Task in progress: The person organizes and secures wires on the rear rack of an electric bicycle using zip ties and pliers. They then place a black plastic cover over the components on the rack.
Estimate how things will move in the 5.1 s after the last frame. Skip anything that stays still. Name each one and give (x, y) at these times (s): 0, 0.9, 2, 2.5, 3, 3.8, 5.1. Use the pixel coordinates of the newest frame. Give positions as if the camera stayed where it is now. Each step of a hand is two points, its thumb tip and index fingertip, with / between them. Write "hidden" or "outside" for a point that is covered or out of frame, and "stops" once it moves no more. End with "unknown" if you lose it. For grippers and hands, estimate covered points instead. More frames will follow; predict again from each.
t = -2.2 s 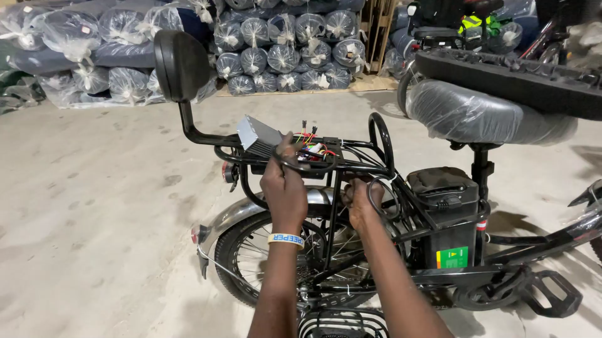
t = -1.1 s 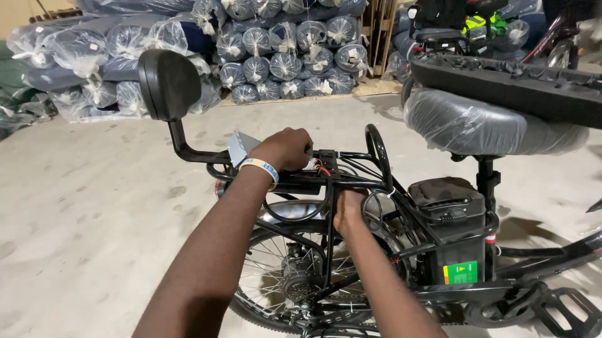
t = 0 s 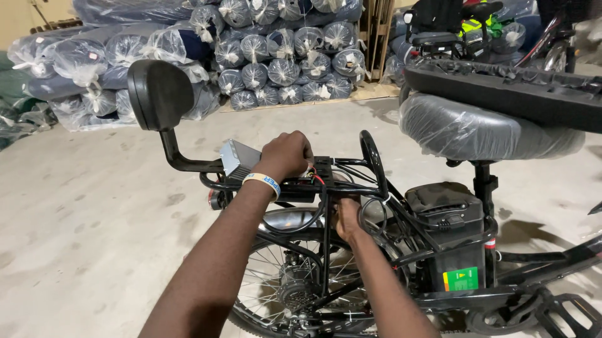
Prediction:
silver controller box with coloured wires: (239, 158) (239, 158) (239, 158) (239, 158) (239, 158) (239, 158) (251, 151)
left hand: (308, 163)/(308, 162) (302, 171)/(304, 167) (294, 176)/(299, 171) (308, 163)/(299, 168) (310, 167)/(313, 154) (313, 167)/(313, 162) (264, 161)/(249, 143)
right hand: (334, 197)/(336, 197) (335, 189)/(334, 199) (328, 203)/(328, 204) (334, 199)/(332, 204) (348, 203)/(344, 206) (336, 207)/(335, 208) (341, 205)/(341, 204)

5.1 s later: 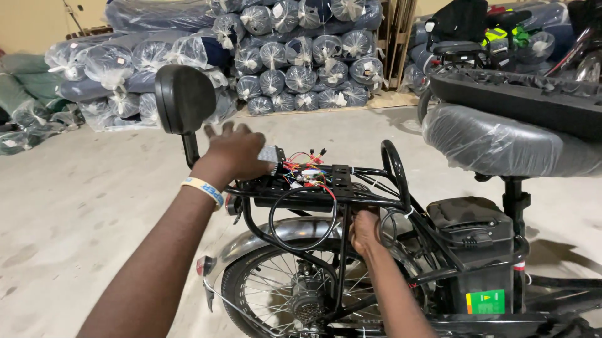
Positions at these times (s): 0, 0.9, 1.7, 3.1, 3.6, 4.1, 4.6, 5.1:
silver controller box with coloured wires: (263, 158) (244, 149) (244, 149) (244, 149) (244, 149) (254, 167) (261, 180) (244, 161)
black cable with yellow-green leads: hidden hidden hidden (311, 156) (308, 167) (294, 164) (317, 143) (323, 153)
left hand: (276, 168)/(262, 149) (324, 180)/(321, 174) (309, 164)/(311, 159) (299, 158)/(284, 157) (306, 159)/(310, 169) (314, 152)/(289, 148) (287, 158)/(267, 151) (323, 151)/(322, 152)
right hand: (353, 215)/(352, 214) (353, 208)/(356, 210) (353, 213)/(363, 219) (354, 216)/(349, 221) (355, 216)/(357, 206) (357, 216)/(357, 206) (354, 209)/(351, 202) (350, 215)/(347, 209)

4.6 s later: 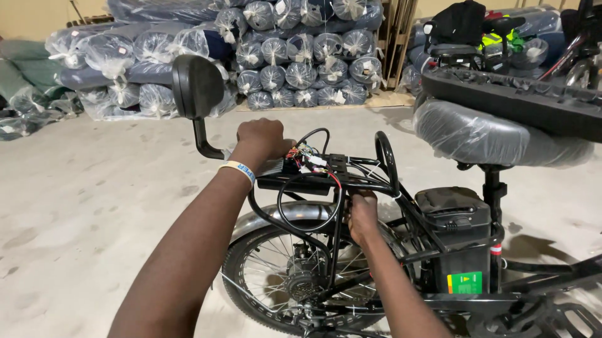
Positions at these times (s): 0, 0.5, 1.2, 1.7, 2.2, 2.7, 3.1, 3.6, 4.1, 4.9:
silver controller box with coloured wires: (268, 164) (253, 146) stops
black cable with yellow-green leads: (322, 130) (328, 136) (343, 120) stops
white zip tie: hidden (361, 200) (360, 224) (362, 235) (350, 223) (357, 232) (364, 224) (361, 233) (360, 227) (367, 199)
left hand: (293, 145)/(274, 138) (326, 139)/(325, 140) (373, 175)/(370, 165) (352, 195)/(354, 177) (359, 185)/(364, 166) (355, 174)/(351, 178) (364, 196)/(359, 176) (357, 195)/(358, 184) (349, 193)/(364, 170) (316, 185)/(337, 168)
right hand: (351, 197)/(348, 190) (348, 200)/(345, 195) (380, 180)/(379, 203) (363, 188)/(366, 199) (355, 194)/(360, 196) (371, 190)/(367, 195) (356, 192)/(363, 181) (378, 192)/(376, 200) (371, 189)/(370, 196) (356, 209)/(360, 200)

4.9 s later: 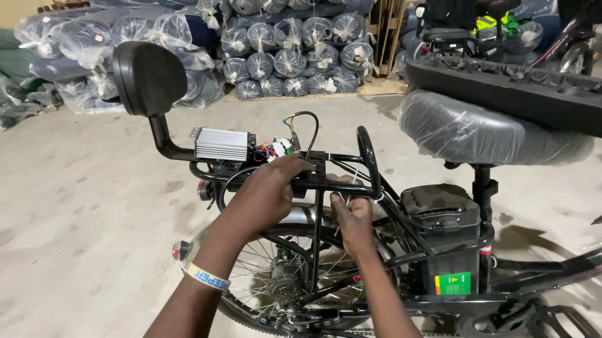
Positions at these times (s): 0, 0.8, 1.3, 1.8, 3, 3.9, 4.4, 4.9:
white zip tie: (349, 197) (349, 235) (335, 179) (337, 164) (325, 168) (320, 193) (325, 167) (327, 144)
left hand: (285, 189)/(310, 169) (334, 190)/(347, 171) (333, 176)/(338, 153) (326, 170)/(344, 165) (324, 170)/(331, 166) (328, 165)/(330, 163) (327, 166)/(325, 150) (325, 168)/(325, 153)
right hand: (337, 209)/(342, 199) (349, 218)/(346, 205) (333, 196)/(340, 184) (335, 202)/(335, 194) (351, 203)/(347, 196) (342, 208)/(349, 208) (342, 192)/(351, 200) (334, 198)/(337, 199)

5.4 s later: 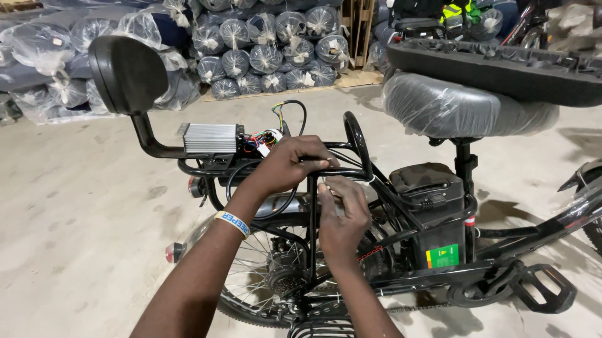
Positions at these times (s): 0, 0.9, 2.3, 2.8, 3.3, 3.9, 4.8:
right hand: (325, 186)/(323, 186) (332, 188)/(342, 184) (330, 184)/(338, 184) (328, 184)/(336, 185) (331, 184)/(338, 184) (326, 185)/(334, 186) (332, 186)/(335, 180)

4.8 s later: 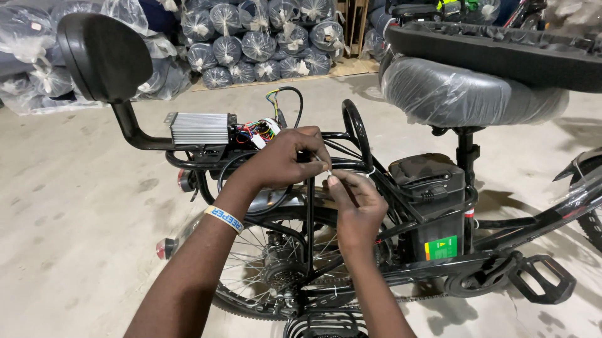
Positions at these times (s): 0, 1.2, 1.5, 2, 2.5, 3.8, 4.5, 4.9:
white zip tie: (329, 173) (331, 189) (331, 188) (328, 192) (327, 169) (325, 165) (318, 179) (315, 186)
left hand: (324, 167)/(328, 165) (329, 186)/(334, 182) (331, 181)/(339, 180) (330, 171)/(333, 174) (319, 150)/(334, 147) (340, 177)/(333, 161) (324, 154)/(335, 161) (323, 158)/(331, 165)
right hand: (331, 179)/(334, 173) (331, 198)/(352, 205) (331, 196)/(356, 208) (327, 216)/(339, 222) (330, 185)/(322, 182) (334, 187)/(336, 177) (324, 194)/(320, 182) (322, 195)/(317, 195)

